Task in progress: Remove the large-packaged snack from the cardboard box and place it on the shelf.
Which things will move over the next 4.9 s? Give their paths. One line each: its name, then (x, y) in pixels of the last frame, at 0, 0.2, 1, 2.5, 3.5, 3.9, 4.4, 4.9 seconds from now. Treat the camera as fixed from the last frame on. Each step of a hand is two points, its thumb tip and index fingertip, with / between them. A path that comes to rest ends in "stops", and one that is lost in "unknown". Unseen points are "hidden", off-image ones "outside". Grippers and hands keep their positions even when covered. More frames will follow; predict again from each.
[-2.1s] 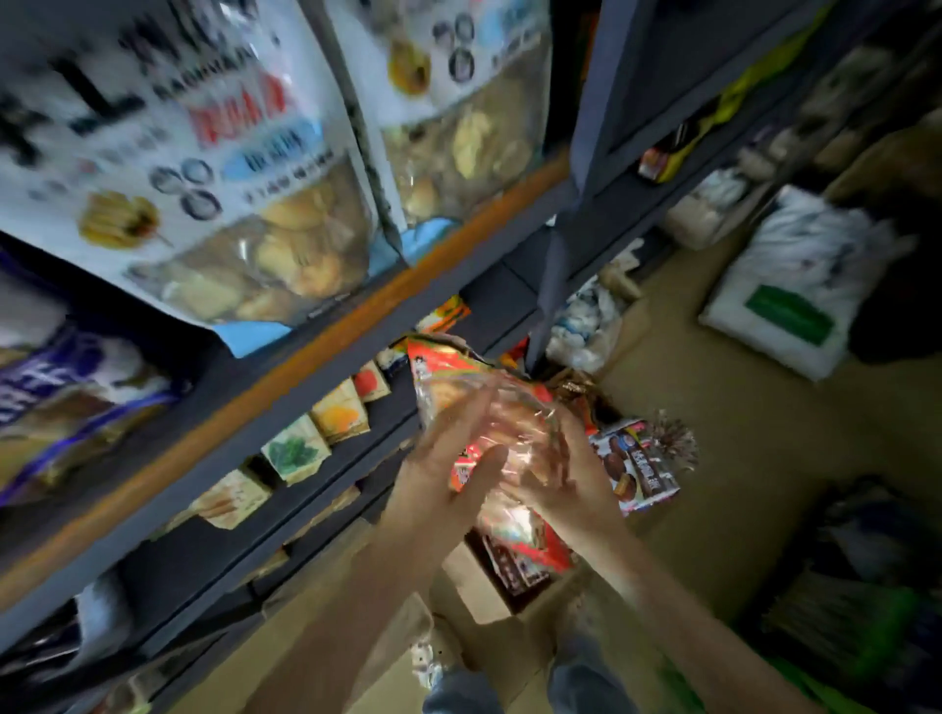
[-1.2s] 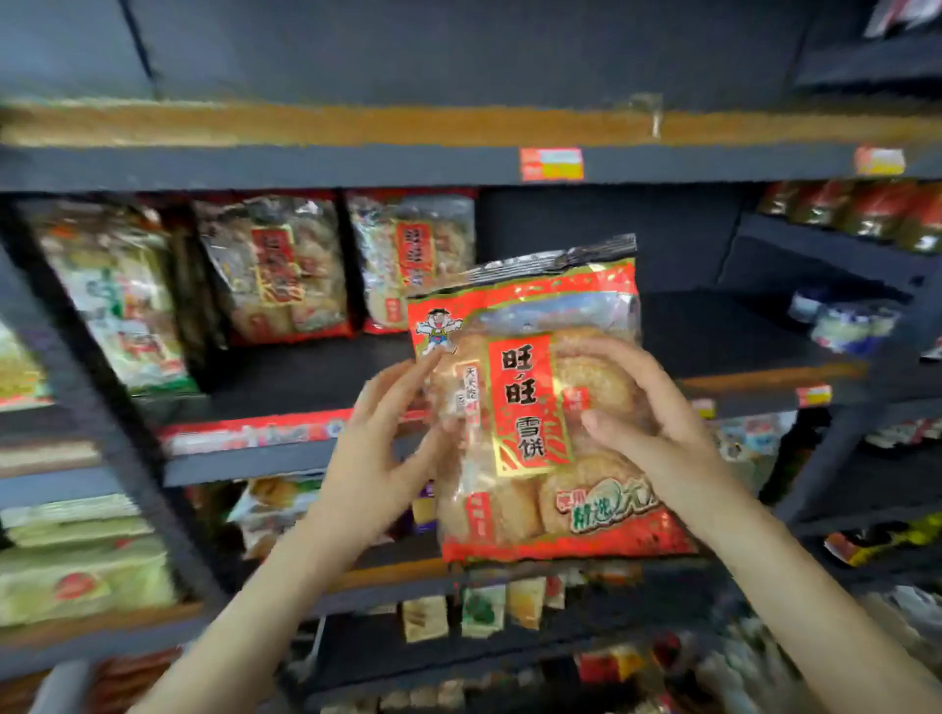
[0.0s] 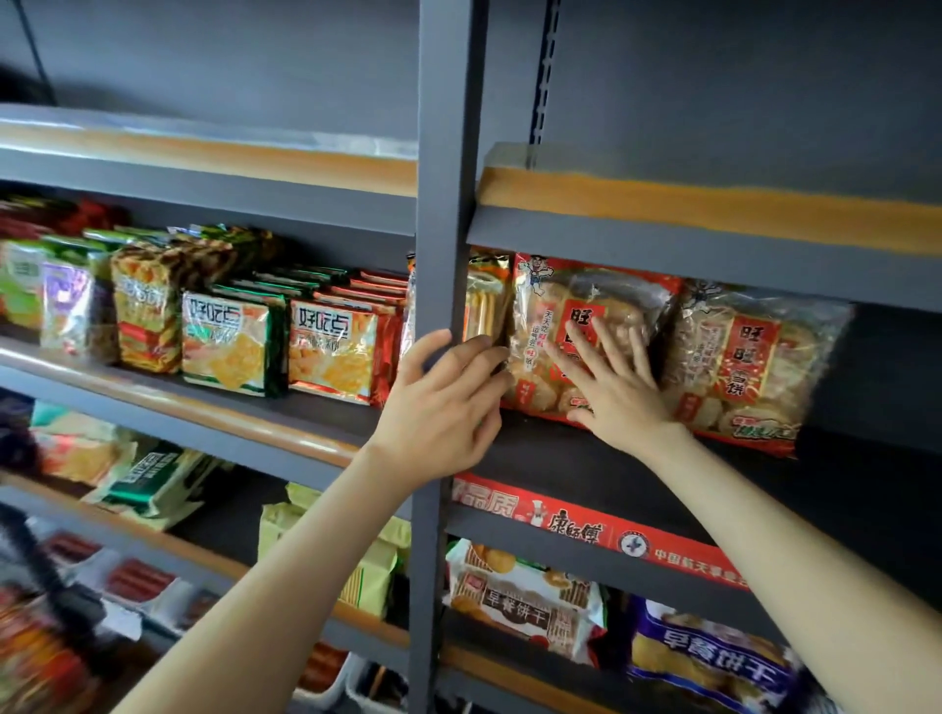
red rice cracker bag: hidden hidden outside outside outside outside (923, 457) (767, 391)
left hand: (492, 387)/(495, 369) (486, 386)/(490, 373) outside outside outside outside (690, 428)/(678, 355) (598, 390)/(616, 318)
right hand: (573, 423)/(552, 338) (567, 411)/(549, 335) outside outside outside outside outside (759, 447)/(803, 348)

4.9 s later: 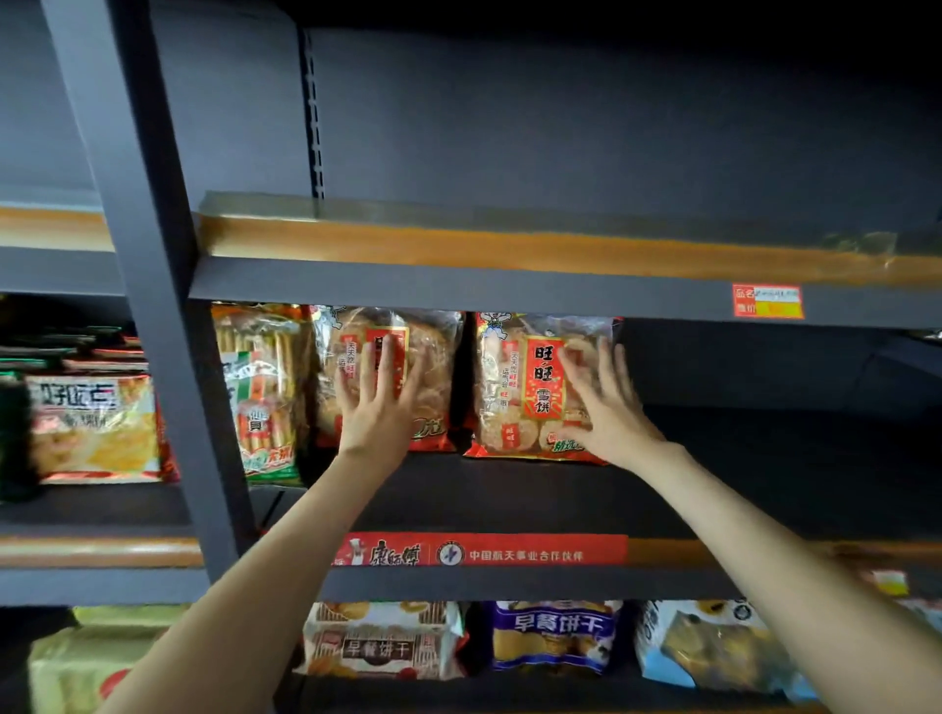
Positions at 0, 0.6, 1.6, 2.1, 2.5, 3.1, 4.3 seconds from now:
red rice cracker bag: (543, 386) (559, 373) stops
red rice cracker bag: outside outside outside outside outside outside (653, 531)
left hand: (415, 411)/(411, 342) (558, 466)/(542, 395) outside outside outside outside (609, 536)/(525, 442)
right hand: (551, 433)/(564, 345) (593, 452)/(586, 376) outside outside outside outside (697, 599)/(758, 429)

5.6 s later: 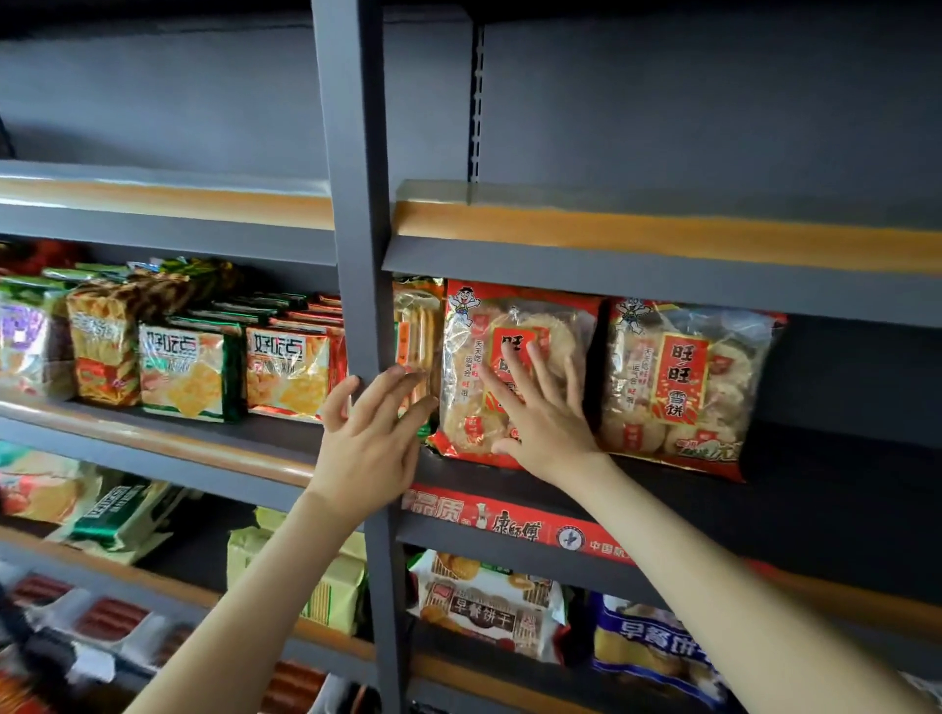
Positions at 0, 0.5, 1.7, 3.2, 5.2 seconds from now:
left hand: (408, 420)/(421, 395) (748, 631)/(757, 588) outside outside unknown
right hand: (489, 439)/(480, 359) (766, 620)/(750, 552) outside unknown

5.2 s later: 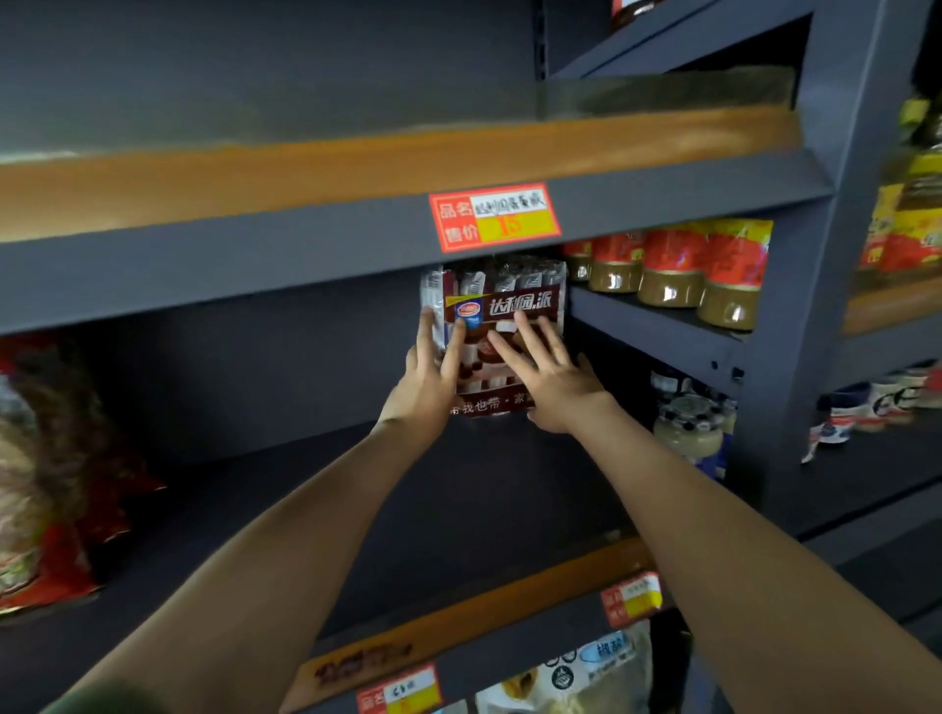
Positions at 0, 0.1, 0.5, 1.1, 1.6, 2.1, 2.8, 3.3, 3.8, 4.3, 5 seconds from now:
brown chocolate pie pack: (493, 336) (495, 337) (495, 341) (479, 338) (471, 340) stops
brown chocolate pie pack: outside outside outside outside outside outside outside outside outside hidden (431, 530)
right hand: (558, 402)/(495, 330) (556, 405)/(495, 332) (522, 437)/(499, 349) (522, 416)/(483, 328) (515, 426)/(472, 340) (622, 497)/(611, 445) outside outside outside unknown

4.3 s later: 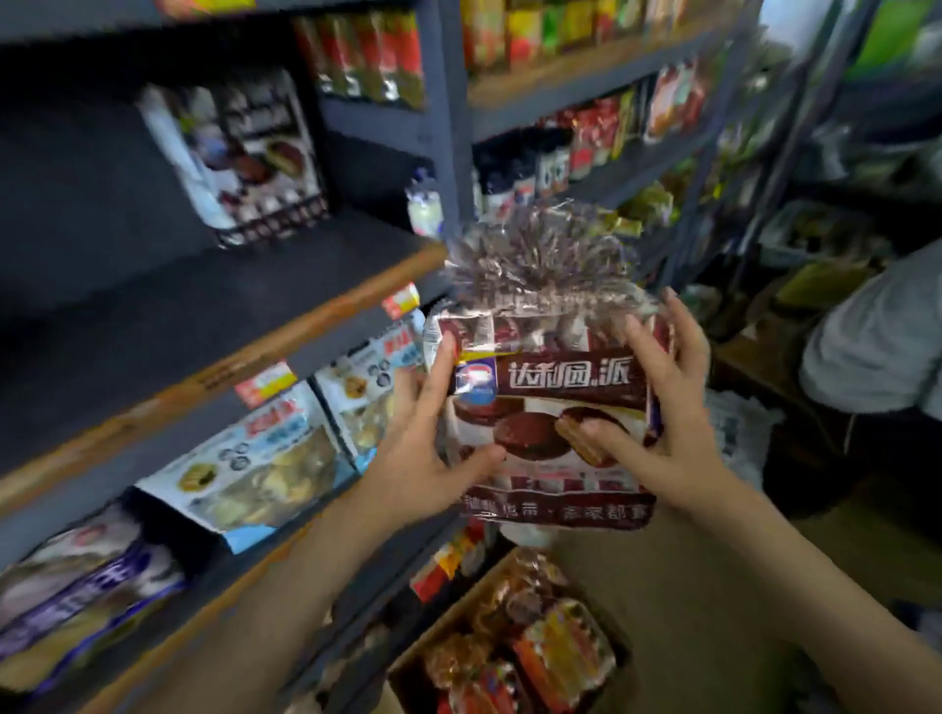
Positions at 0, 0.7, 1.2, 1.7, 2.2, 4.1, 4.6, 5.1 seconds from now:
brown chocolate pie pack: (551, 417) (229, 201) (250, 193) (234, 186) (255, 184) hidden hidden hidden
orange and yellow pie pack: (562, 652) (562, 652) (562, 652) (562, 652) (562, 652) (562, 652) (571, 643) (580, 561)
left hand: (515, 449)/(444, 333) (189, 281)/(110, 209) (218, 266)/(192, 174) (228, 246)/(155, 134) (236, 256)/(201, 144) (525, 654)/(528, 622) (562, 657)/(543, 610) (569, 566)/(551, 517)
right hand: (589, 408)/(629, 310) (331, 260)/(301, 154) (321, 220)/(296, 103) (254, 245)/(203, 126) (275, 232)/(231, 131) (586, 676)/(600, 634) (555, 654)/(594, 623) (576, 584)/(631, 533)

